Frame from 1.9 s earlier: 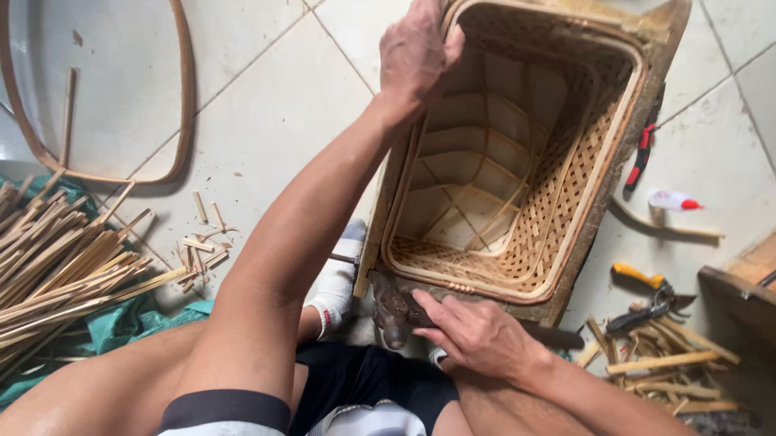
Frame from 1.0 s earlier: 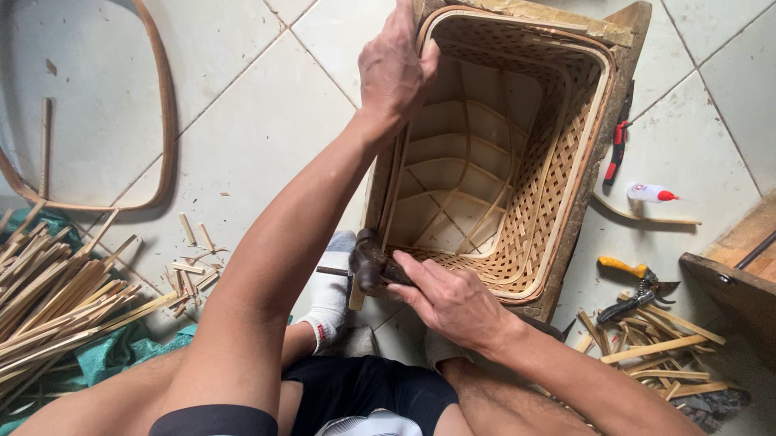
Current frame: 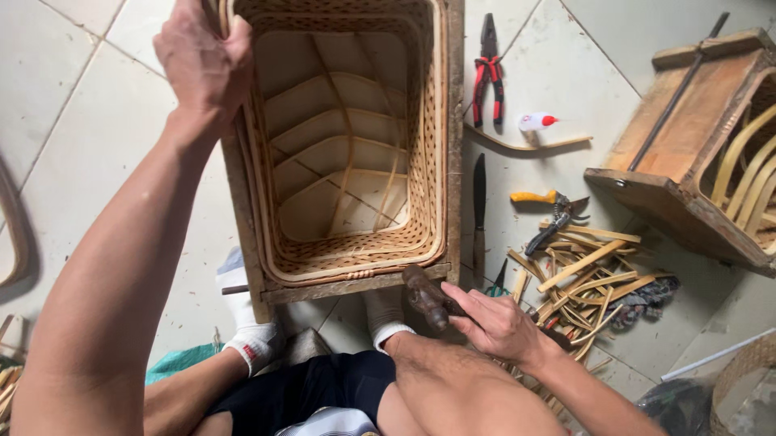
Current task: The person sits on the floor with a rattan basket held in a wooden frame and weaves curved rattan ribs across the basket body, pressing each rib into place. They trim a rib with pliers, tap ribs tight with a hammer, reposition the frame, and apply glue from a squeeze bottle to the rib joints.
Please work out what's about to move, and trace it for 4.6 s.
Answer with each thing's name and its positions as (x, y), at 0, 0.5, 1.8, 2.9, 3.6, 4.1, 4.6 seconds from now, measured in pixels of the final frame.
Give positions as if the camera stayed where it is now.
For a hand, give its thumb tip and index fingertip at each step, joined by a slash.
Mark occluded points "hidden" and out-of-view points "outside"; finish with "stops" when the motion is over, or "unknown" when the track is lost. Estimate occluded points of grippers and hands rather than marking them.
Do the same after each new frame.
rattan basket in wooden frame: (346, 136) (341, 134) (344, 150) (337, 167) (324, 167) (319, 163) (303, 159)
dark hammer: (467, 315) (469, 315) (430, 322) stops
left hand: (223, 24)/(220, 17) (226, 21)/(209, 16) (234, 53)/outside (286, 36)/(318, 13) (277, 34)/(301, 14) (278, 41)/(299, 27) (257, 26)/(281, 14)
right hand: (454, 320)/(449, 283) (458, 315)/(450, 282) (388, 35)/outside (352, 22)/(358, 23) (399, 41)/(431, 5) (474, 107)/(502, 82) (527, 201)/(570, 220)

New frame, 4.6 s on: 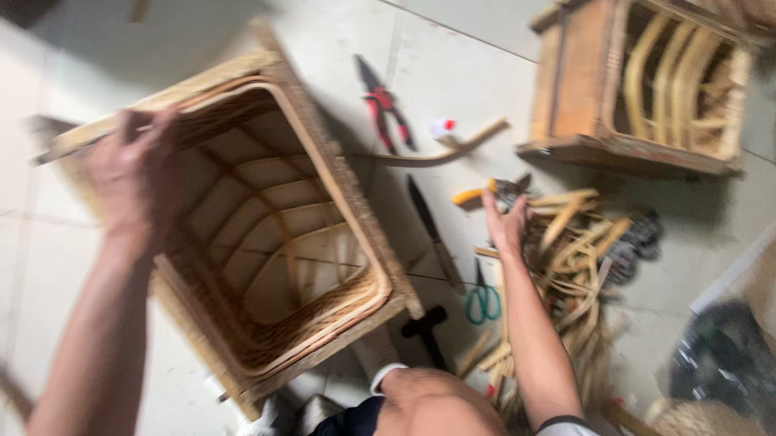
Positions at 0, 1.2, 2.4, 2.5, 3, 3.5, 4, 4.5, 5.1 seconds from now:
rattan basket in wooden frame: (249, 224) (267, 212) (278, 212) (277, 213) (275, 215) (276, 226) (272, 225) (268, 230) (274, 229)
pruning shears with yellow and black handles: (497, 196) (359, 208) (265, 157) (265, 156) (438, 172) (481, 208) stops
left hand: (161, 129)/(176, 112) (197, 108)/(199, 96) (206, 123)/(212, 105) (208, 124)/(211, 106) (193, 125)/(207, 102) (217, 123)/(223, 111) (237, 132)/(213, 119) (232, 145)/(229, 134) (244, 141)/(235, 133)
right hand: (480, 182)/(531, 183) (357, 235)/(345, 198) (274, 190)/(273, 144) (277, 188)/(273, 152) (421, 195)/(420, 163) (480, 189)/(511, 161) (233, 101)/(253, 123) (242, 116)/(251, 119) (237, 111)/(252, 115)

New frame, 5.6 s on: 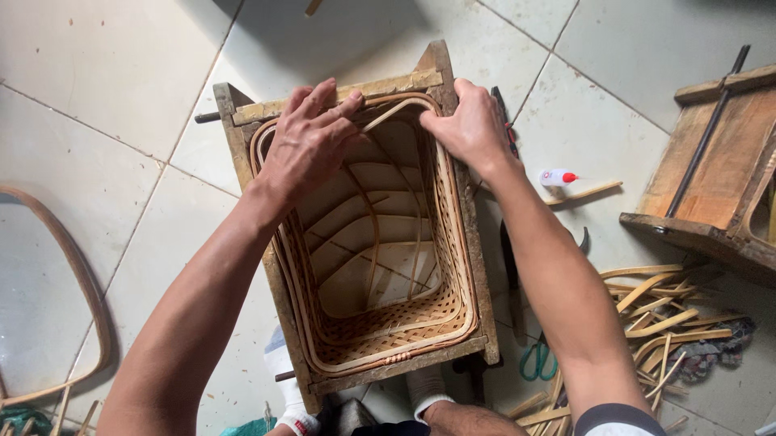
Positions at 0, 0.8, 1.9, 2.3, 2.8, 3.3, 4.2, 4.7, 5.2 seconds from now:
rattan basket in wooden frame: (366, 230) (367, 218) (370, 207) (380, 205) (376, 211) (376, 217) (383, 209) (384, 209) (367, 221)
dark hammer: (475, 378) (475, 378) (528, 388) (472, 377) (552, 368) (576, 346) (409, 353) (450, 332) (501, 375)
left hand: (364, 135)/(353, 127) (360, 127)/(347, 126) (360, 123)/(348, 124) (374, 112)/(360, 113) (372, 122)/(361, 124) (372, 123)/(359, 120) (376, 119)/(362, 119) (370, 117)/(361, 116) (351, 123)/(345, 123)
right hand: (429, 113)/(461, 96) (473, 319)/(481, 319) outside/(497, 405) (454, 391)/(448, 359) (533, 369)/(539, 338) (502, 329)/(512, 308) (393, 352)/(391, 321) (452, 345)/(439, 320) (530, 418)/(532, 419)

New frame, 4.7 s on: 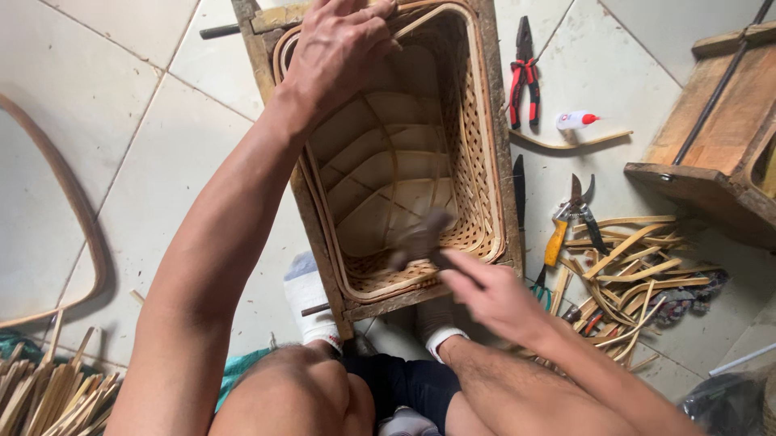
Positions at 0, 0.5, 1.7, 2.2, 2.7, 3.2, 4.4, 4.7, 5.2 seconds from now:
rattan basket in wooden frame: (394, 148) (376, 159) (386, 175) (378, 178) (382, 173) (378, 178) (351, 172) (352, 172) (367, 162)
dark hammer: (461, 269) (488, 322) hidden hidden (483, 313) stops
curved rattan rib: (566, 147) (566, 147) (566, 147) (566, 147) (566, 147) (566, 147) (560, 161) (558, 154) (464, 169)
left hand: (386, 42)/(376, 41) (366, 47)/(359, 46) (371, 77)/(361, 67) (361, 76)/(347, 77) (361, 58)/(351, 42) (351, 65)/(357, 31) (318, 50)/(319, 26) (321, 54)/(324, 30) (332, 51)/(346, 31)
right hand: (458, 285)/(444, 262) (514, 361)/(515, 362) (300, 213)/(289, 185) (295, 212)/(285, 200) (398, 135)/(392, 121) (462, 145)/(435, 131) (506, 160)/(513, 147) (511, 124)/(508, 119) (462, 25)/outside

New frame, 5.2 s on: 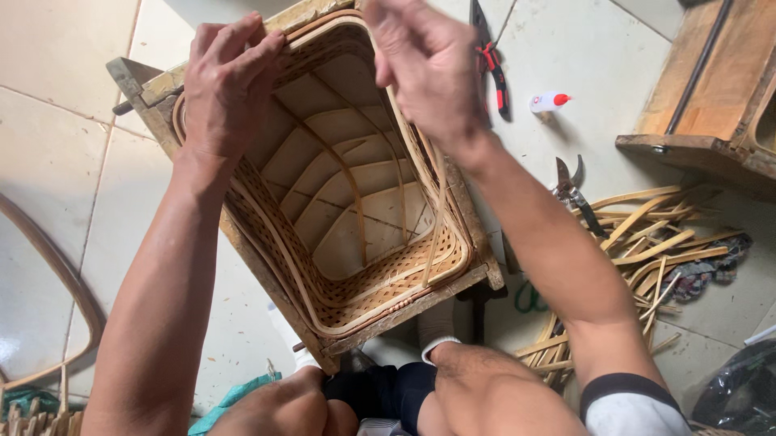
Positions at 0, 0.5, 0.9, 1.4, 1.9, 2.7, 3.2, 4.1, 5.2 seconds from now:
rattan basket in wooden frame: (330, 172) (328, 175) (334, 182) (336, 182) (330, 178) (332, 180) (319, 175) (316, 198) (283, 205)
dark hammer: (479, 310) (479, 310) (479, 310) (479, 310) (479, 310) (479, 310) (479, 310) (586, 240) (210, 269)
curved rattan rib: (422, 170) (417, 158) (405, 145) (403, 155) (397, 137) (401, 141) (227, 150) stops
left hand: (271, 63)/(279, 39) (275, 64)/(282, 46) (274, 63)/(282, 23) (268, 67)/(303, 33) (217, 71)/outside (372, 111)/(385, 93) (207, 109)/(159, 116) (200, 250)/(165, 253) (217, 247)/(135, 238)
right hand: (382, 18)/outside (351, 43)/(339, 7) (319, 72)/(308, 44) (306, 82)/(301, 56) (437, 170)/(461, 113) (438, 202)/(464, 141) (492, 232)/(498, 207) (572, 244)/(587, 219) (238, 251)/(249, 243)

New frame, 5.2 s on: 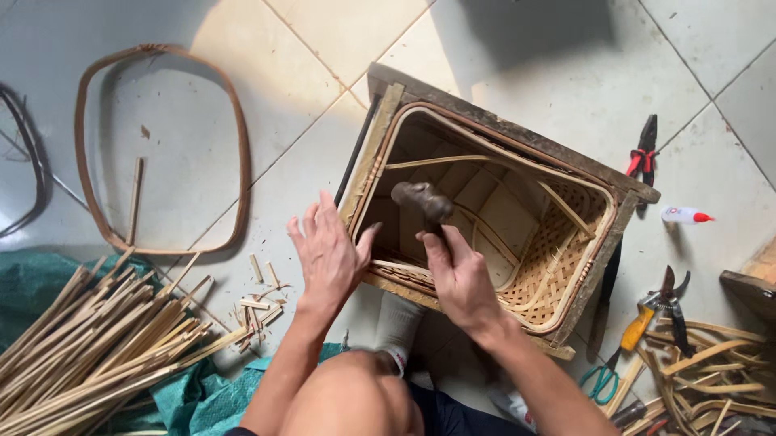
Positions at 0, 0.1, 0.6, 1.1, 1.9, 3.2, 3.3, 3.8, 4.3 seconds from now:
rattan basket in wooden frame: (483, 218) (481, 217) (475, 206) (479, 215) (443, 214) (470, 204) stops
dark hammer: (441, 242) (421, 251) (437, 200) (469, 138) (616, 311) (555, 356) (550, 353) (549, 359) (553, 353)
left hand: (368, 227)/(322, 191) (366, 233)/(322, 203) (377, 224)/(342, 187) (385, 189)/(365, 174) (453, 302)/(481, 273) (330, 296)/(335, 313) (343, 286)/(351, 308) (314, 283)/(323, 304) (313, 273)/(319, 291)
right hand: (426, 238)/(418, 235) (410, 251)/(410, 239) (424, 185)/(420, 190) (444, 109)/(446, 118) (597, 279)/(586, 265) (550, 354)/(561, 344) (542, 349)/(554, 340) (538, 362)/(548, 351) (594, 174)/(647, 147)

